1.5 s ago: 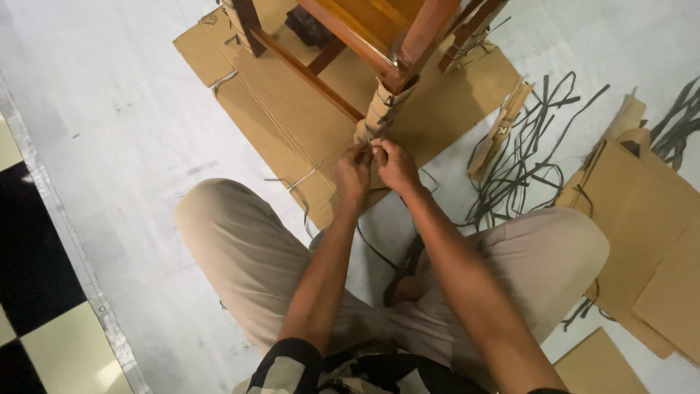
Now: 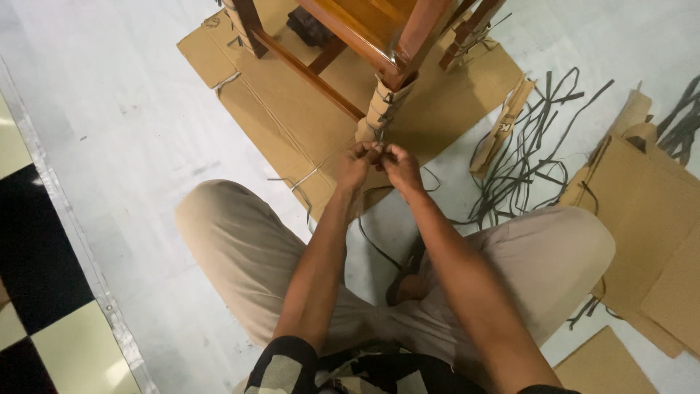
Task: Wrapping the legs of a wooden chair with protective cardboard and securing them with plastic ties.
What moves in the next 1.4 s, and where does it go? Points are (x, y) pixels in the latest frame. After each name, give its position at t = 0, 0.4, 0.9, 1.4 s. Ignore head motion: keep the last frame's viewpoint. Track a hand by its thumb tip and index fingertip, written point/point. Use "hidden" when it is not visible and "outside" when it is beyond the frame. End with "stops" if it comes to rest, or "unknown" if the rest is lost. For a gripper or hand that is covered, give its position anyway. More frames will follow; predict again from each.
left hand: (384, 147)/(386, 148) (377, 151)/(379, 148) (373, 150)/(370, 146) (370, 149)/(371, 150)
right hand: (376, 154)/(376, 157) (381, 143)/(385, 141) (380, 144)/(383, 142) (382, 148)/(378, 149)

